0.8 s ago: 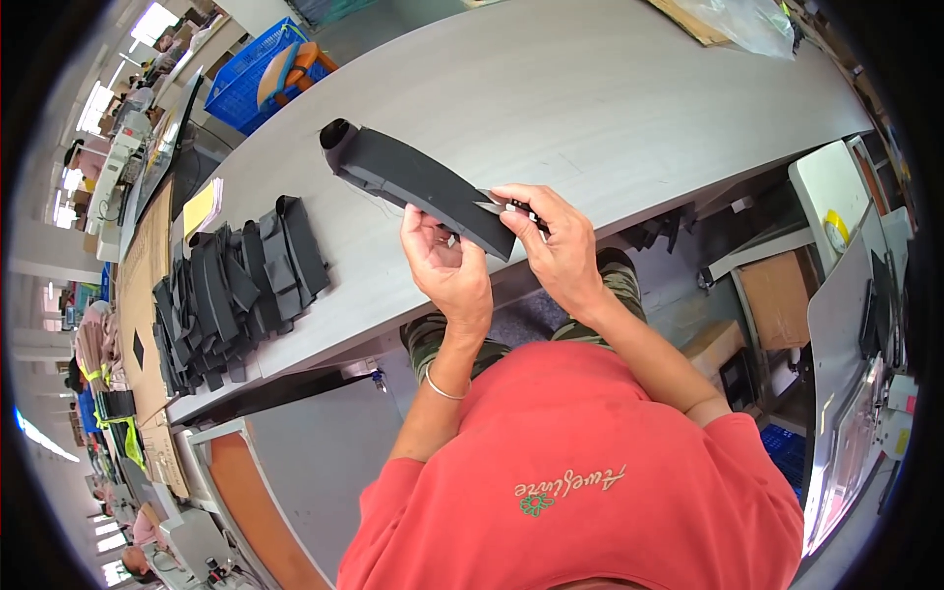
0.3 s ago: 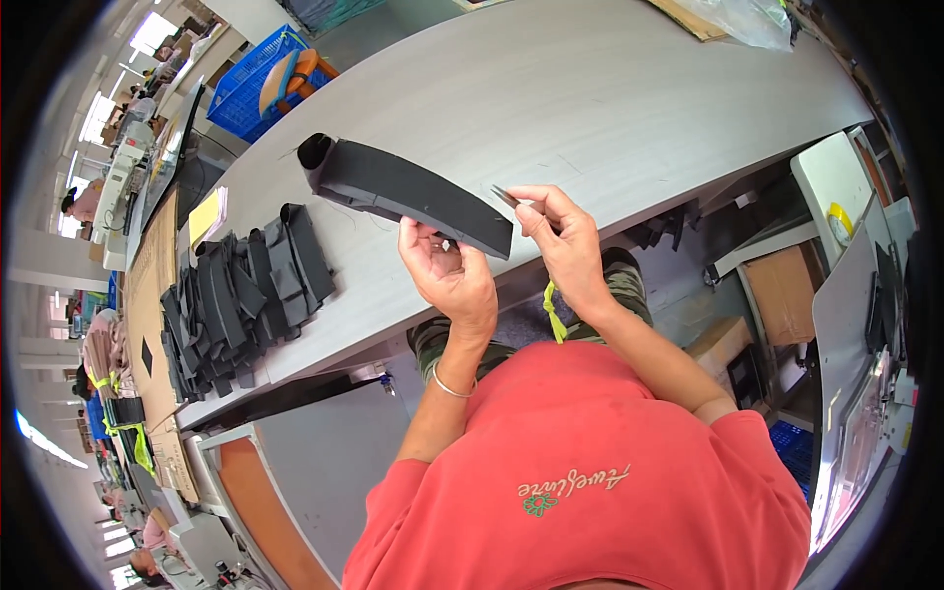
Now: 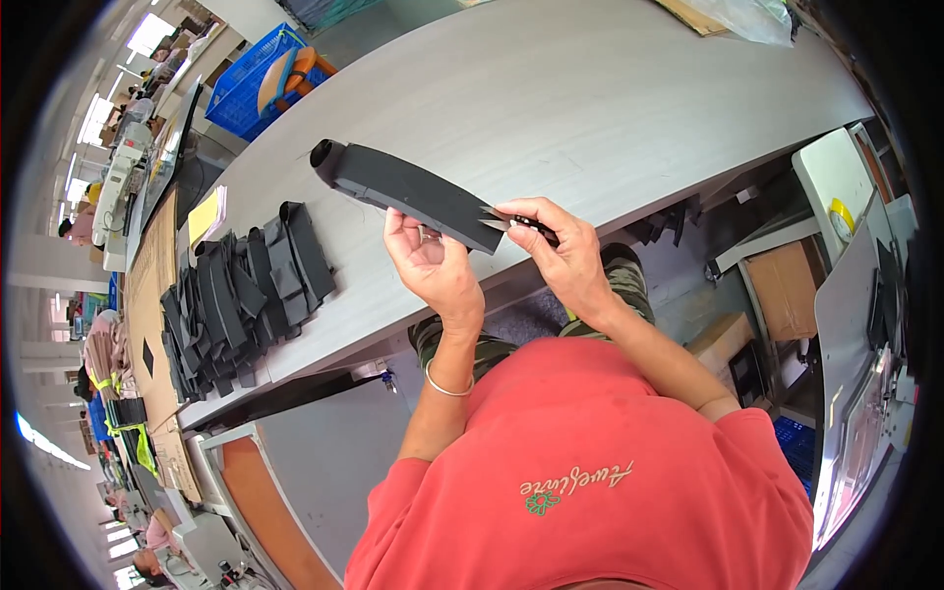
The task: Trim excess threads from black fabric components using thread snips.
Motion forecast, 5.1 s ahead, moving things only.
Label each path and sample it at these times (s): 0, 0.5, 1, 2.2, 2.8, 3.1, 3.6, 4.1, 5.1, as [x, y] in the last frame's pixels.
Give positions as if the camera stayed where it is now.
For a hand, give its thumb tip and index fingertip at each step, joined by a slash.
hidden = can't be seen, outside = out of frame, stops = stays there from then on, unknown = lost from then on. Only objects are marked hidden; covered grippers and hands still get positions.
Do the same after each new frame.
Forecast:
black fabric strip: [406, 189] [411, 191] [415, 189] [399, 197] [400, 198] [409, 201] [519, 176] [550, 208] [484, 184]
thread snips with yellow ribbon: [521, 223] [535, 210] [534, 212] [541, 200] [527, 217] [552, 199] [617, 178] [612, 119] [519, 198]
left hand: [452, 219]/[396, 196] [442, 213]/[398, 191] [443, 214]/[400, 190] [433, 218]/[397, 205] [436, 220]/[403, 205] [439, 220]/[409, 206] [421, 218]/[418, 200] [527, 256]/[532, 245] [510, 236]/[493, 205]
right hand: [513, 224]/[504, 208] [532, 212]/[521, 201] [529, 216]/[513, 200] [541, 206]/[523, 180] [534, 217]/[517, 199] [541, 204]/[534, 184] [582, 189]/[590, 191] [577, 138]/[576, 123] [520, 201]/[509, 192]

